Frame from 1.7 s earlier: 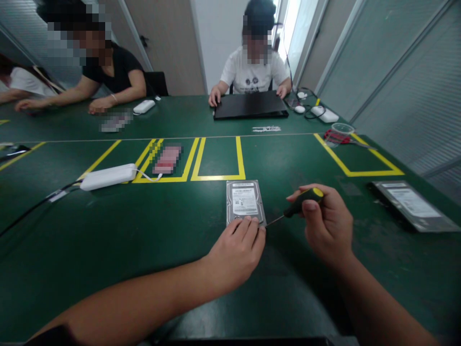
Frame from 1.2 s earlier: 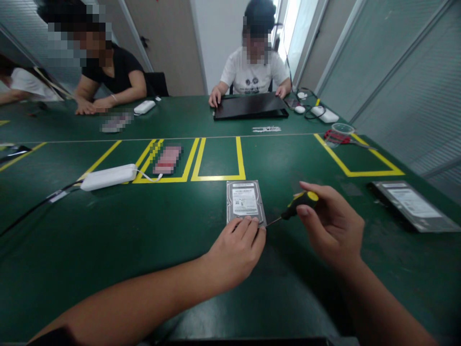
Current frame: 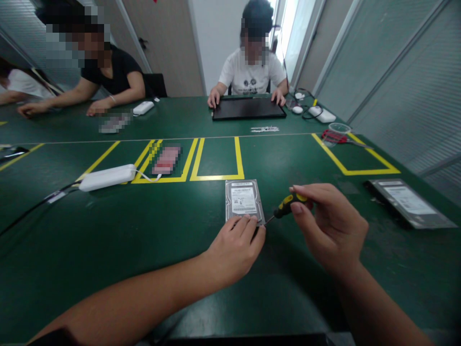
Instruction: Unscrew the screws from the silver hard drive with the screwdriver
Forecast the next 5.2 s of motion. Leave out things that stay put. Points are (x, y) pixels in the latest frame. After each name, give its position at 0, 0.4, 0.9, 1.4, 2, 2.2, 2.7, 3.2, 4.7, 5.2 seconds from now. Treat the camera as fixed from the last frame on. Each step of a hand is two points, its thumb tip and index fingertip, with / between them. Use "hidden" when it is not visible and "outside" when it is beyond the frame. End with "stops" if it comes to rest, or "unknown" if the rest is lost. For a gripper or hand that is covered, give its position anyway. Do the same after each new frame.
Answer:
black and yellow screwdriver: (287, 205) (287, 207) (287, 205) (285, 205) (284, 204) (285, 204) (288, 206) (287, 204) (280, 204) (278, 202)
right hand: (293, 208)/(294, 190) (287, 211)/(294, 194) (293, 212)/(295, 194) (294, 210)/(291, 191) (288, 208)/(292, 190) (285, 206)/(292, 191) (283, 208)/(291, 191) (286, 207)/(294, 192) (289, 206)/(284, 189) (285, 203)/(278, 191)

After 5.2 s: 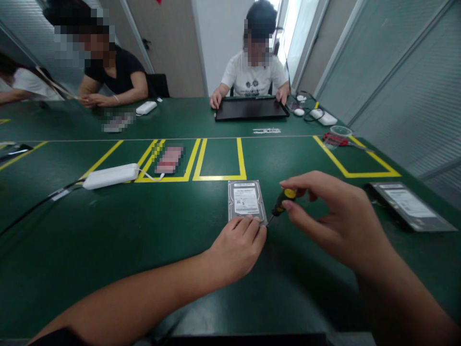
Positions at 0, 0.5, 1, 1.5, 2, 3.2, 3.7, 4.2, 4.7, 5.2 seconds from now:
right hand: (289, 203)/(282, 192) (283, 202)/(289, 193) (287, 205)/(292, 193) (291, 206)/(289, 191) (295, 206)/(291, 190) (286, 208)/(293, 192) (287, 209)/(293, 193) (286, 209)/(291, 192) stops

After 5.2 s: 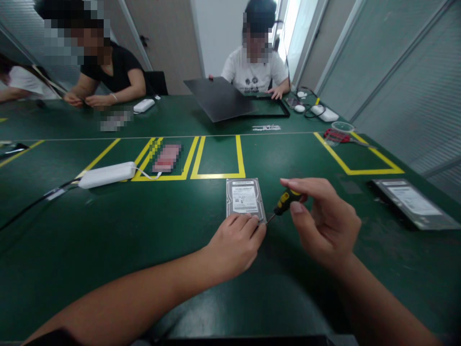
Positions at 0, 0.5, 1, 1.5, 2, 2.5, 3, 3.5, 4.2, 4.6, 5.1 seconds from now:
left hand: (258, 242)/(266, 225) (258, 242)/(266, 225) (258, 241)/(266, 224) (258, 241)/(266, 224) (258, 242)/(266, 225) (258, 242)/(266, 225) (258, 241)/(266, 225) (258, 242)/(266, 225) (258, 241)/(266, 225) (259, 237)/(264, 226) (264, 229)/(265, 221)
right hand: (291, 208)/(288, 188) (286, 205)/(295, 186) (280, 205)/(296, 191) (283, 207)/(293, 190) (286, 207)/(292, 190) (291, 208)/(291, 189) (293, 209)/(289, 189) (296, 206)/(286, 188) (289, 207)/(285, 187) stops

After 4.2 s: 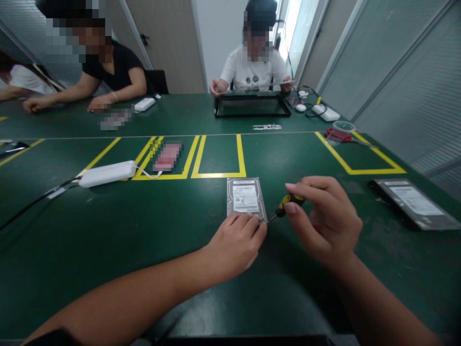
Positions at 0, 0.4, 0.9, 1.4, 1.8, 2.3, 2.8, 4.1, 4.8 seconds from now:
left hand: (258, 241)/(267, 225) (260, 236)/(265, 226) (266, 228)/(266, 220) stops

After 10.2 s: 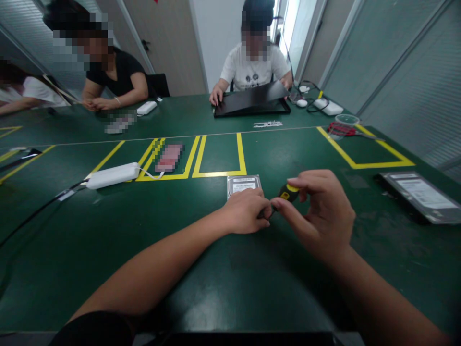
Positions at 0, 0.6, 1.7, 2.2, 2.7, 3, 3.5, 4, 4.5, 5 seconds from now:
black and yellow screwdriver: (284, 197) (281, 195) (332, 174) (312, 183) (324, 183) (322, 188) stops
left hand: (269, 223)/(267, 213) (270, 222)/(266, 213) (266, 225)/(267, 210) (265, 225)/(266, 211) (271, 287)/(275, 281) (266, 295)/(269, 291) (261, 293)/(261, 288) (261, 294)/(263, 286) (263, 290)/(265, 281) (264, 289)/(265, 281)
right hand: (280, 200)/(288, 183) (281, 201)/(282, 179) (305, 193)/(303, 175) (319, 196)/(307, 188) (335, 197)/(313, 188) (269, 200)/(271, 177) (220, 205)/(229, 169) (234, 214)/(220, 179) (237, 220)/(238, 186) (237, 217)/(239, 182)

